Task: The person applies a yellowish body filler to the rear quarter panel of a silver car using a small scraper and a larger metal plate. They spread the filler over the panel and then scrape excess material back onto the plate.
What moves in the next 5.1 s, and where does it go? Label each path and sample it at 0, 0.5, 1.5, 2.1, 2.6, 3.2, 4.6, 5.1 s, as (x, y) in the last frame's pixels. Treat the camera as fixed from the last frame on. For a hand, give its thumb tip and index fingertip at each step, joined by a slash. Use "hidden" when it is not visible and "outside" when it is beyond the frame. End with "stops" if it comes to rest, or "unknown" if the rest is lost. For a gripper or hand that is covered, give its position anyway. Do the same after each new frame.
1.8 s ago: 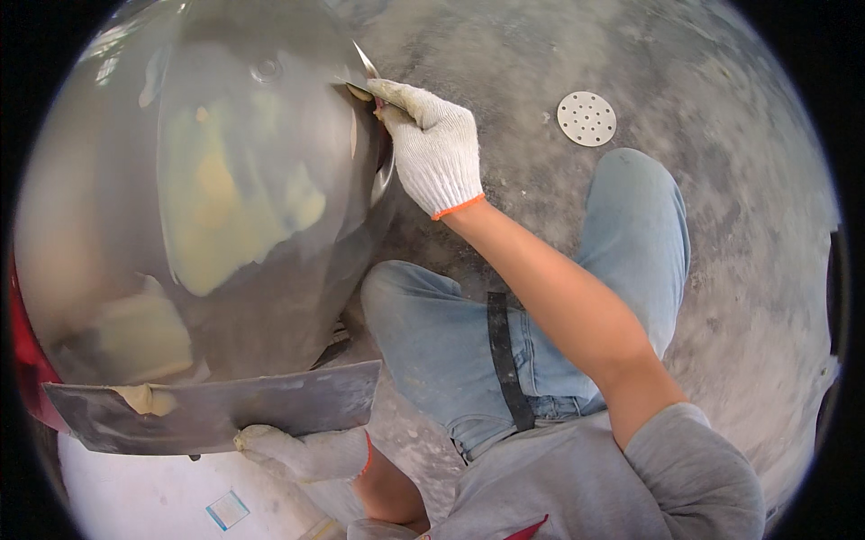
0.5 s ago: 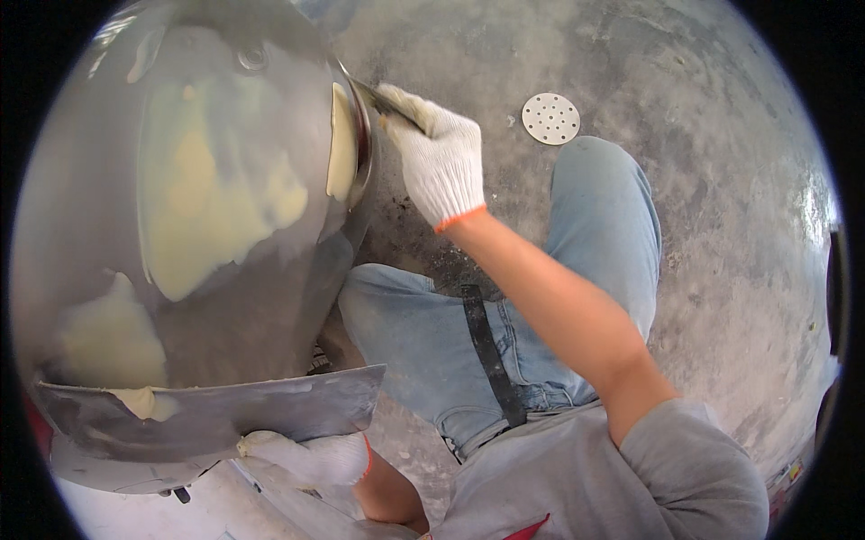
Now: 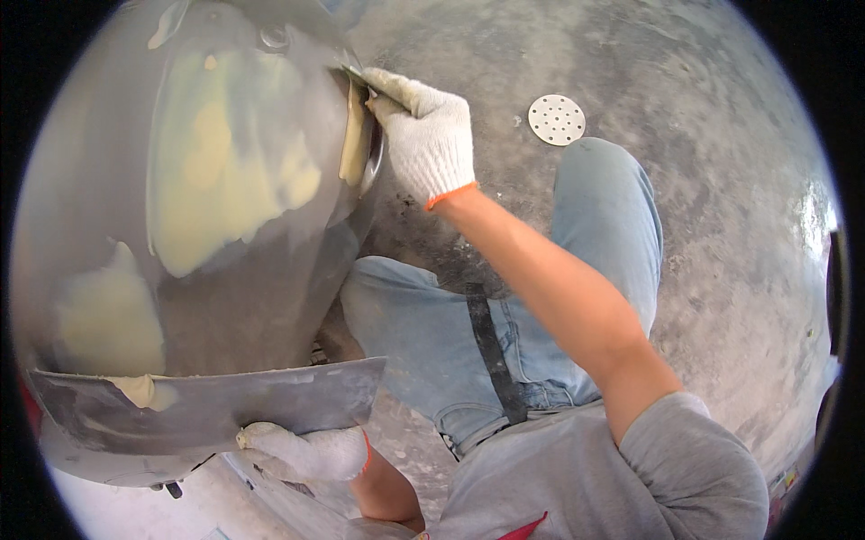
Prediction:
large rectangular metal plate: (214, 409) (210, 401) (208, 380) (217, 389) (224, 364) (220, 399) (224, 404) (232, 393)
small metal scraper: (370, 88) (354, 199) (371, 71) (351, 203) (372, 305) (372, 79) (373, 75) (367, 165)
left hand: (257, 423)/(222, 422) (240, 423)/(238, 402) (226, 399)/(219, 375) (249, 395)/(236, 389) (246, 380)/(249, 361) (256, 397)/(235, 398) (262, 408)/(251, 403) (267, 401)/(258, 395)
right hand: (376, 103)/(366, 78) (358, 234)/(351, 199) (382, 86)/(372, 66) (359, 231)/(349, 200) (411, 302)/(382, 289) (375, 100)/(370, 75) (391, 92)/(375, 66) (389, 188)/(358, 161)

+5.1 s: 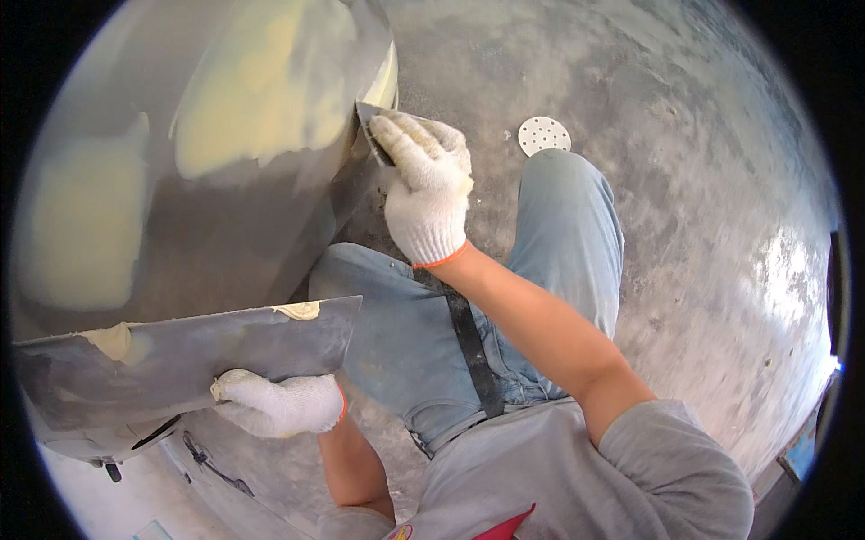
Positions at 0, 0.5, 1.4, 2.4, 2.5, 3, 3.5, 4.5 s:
large rectangular metal plate: (189, 359) (187, 336) (179, 363) (182, 356) (174, 358) (157, 380) (158, 379) (341, 118)
small metal scraper: (385, 132) (350, 212) (406, 61) (415, 242) (417, 206) (365, 201) (384, 143) (534, 90)
left hand: (228, 373)/(217, 366) (214, 357)/(228, 337) (223, 377)/(220, 368) (208, 372)/(224, 351) (195, 379)/(197, 352) (181, 406)/(171, 377) (186, 403)/(174, 384) (446, 277)/(425, 248)
right hand: (399, 160)/(379, 125) (378, 248)/(353, 213) (402, 81)/(400, 55) (418, 246)/(403, 225) (424, 195)/(418, 193) (385, 184)/(366, 194) (397, 135)/(376, 149) (603, 46)/(586, 19)

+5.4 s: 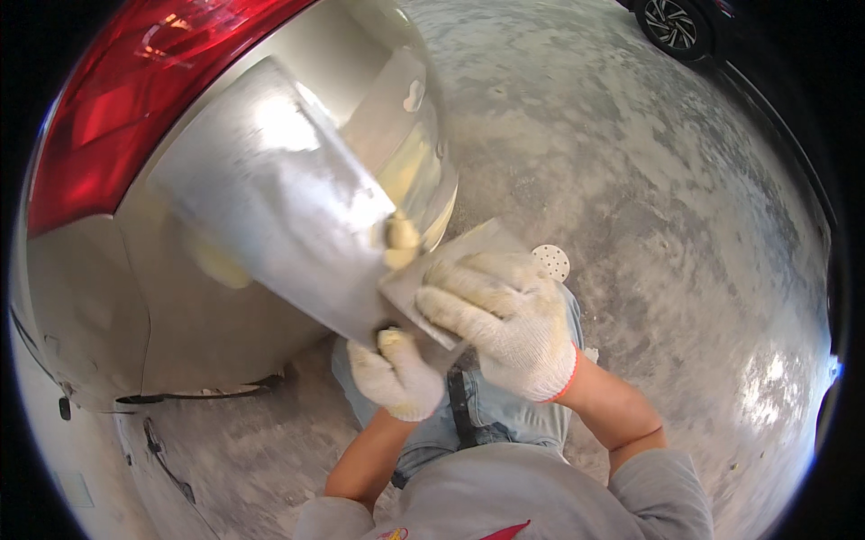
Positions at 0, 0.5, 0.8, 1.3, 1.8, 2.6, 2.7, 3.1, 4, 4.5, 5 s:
large rectangular metal plate: (300, 216) (234, 309) (237, 312) (230, 316) (239, 312) (247, 271) (253, 257) (219, 296) (203, 348) (190, 379) (204, 350)
small metal scraper: (453, 277) (462, 83) (446, 66) (443, 71) (436, 92) (413, 170) (453, 213) (477, 165) (427, 153) (413, 82) (410, 163)
left hand: (379, 324)/(372, 306) (283, 367)/(292, 357) (287, 371)/(275, 356) (291, 372)/(277, 357) (298, 366)/(281, 353) (300, 333)/(289, 318) (311, 320)/(297, 306) (269, 334)/(290, 330) (261, 392)/(287, 383) (245, 425)/(274, 406) (254, 392)/(267, 377)
right hand: (463, 325)/(436, 299) (466, 84)/(462, 67) (453, 79)/(443, 61) (453, 81)/(442, 67) (444, 103)/(427, 88) (429, 189)/(414, 156) (437, 238)/(422, 195) (478, 175)/(457, 143) (410, 200)/(383, 161) (426, 98)/(407, 73) (417, 184)/(383, 146)

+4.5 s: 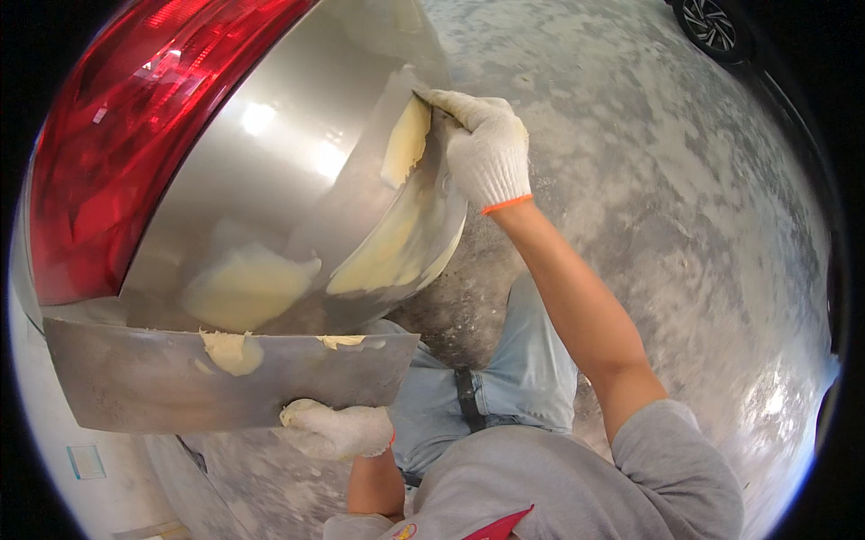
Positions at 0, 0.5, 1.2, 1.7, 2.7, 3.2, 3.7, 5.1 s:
large rectangular metal plate: (230, 379) (240, 351) (249, 345) (250, 343) (256, 300) (235, 331) (236, 338) (252, 345)
small metal scraper: (435, 105) (427, 198) (421, 150) (459, 114) (405, 308) (453, 110) (425, 181) (433, 130)
left hand: (276, 417)/(300, 400) (284, 388)/(294, 373) (289, 378)/(308, 367) (289, 379)/(310, 369) (301, 350)/(320, 337) (277, 367)/(288, 351) (272, 370)/(279, 359) (277, 378)/(305, 366)
right hand: (447, 123)/(429, 95) (434, 217)/(402, 182) (437, 168)/(415, 140) (463, 124)/(450, 101) (446, 330)/(419, 305) (467, 122)/(462, 100) (435, 201)/(429, 177) (453, 146)/(430, 118)

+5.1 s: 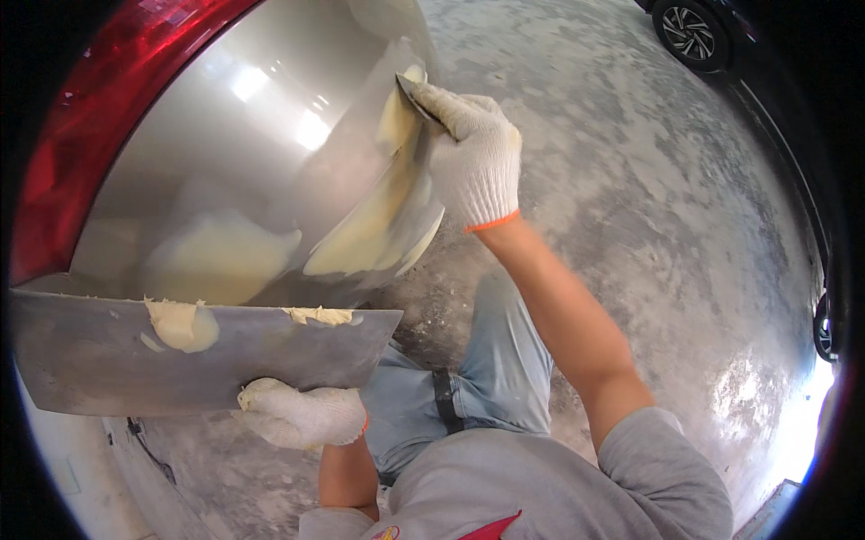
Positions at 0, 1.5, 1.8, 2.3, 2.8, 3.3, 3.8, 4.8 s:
large rectangular metal plate: (203, 356) (184, 380) (186, 364) (254, 242) (442, 190) (415, 213) (281, 203) (584, 113)
small metal scraper: (419, 103) (427, 123) (397, 203) (472, 285) (603, 257) (499, 342) (443, 329) (666, 222)
left hand: (235, 396)/(266, 379) (221, 409)/(231, 391) (218, 395)/(226, 378) (341, 348)/(344, 334) (458, 306)/(455, 289) (412, 330)/(417, 313) (319, 301)/(319, 291) (570, 277)/(563, 266)
right hand: (440, 121)/(417, 90) (433, 144)/(431, 115) (406, 232)/(395, 194) (473, 264)/(480, 240) (597, 264)/(607, 229) (492, 365)/(499, 338) (445, 360)/(441, 341) (701, 220)/(701, 216)

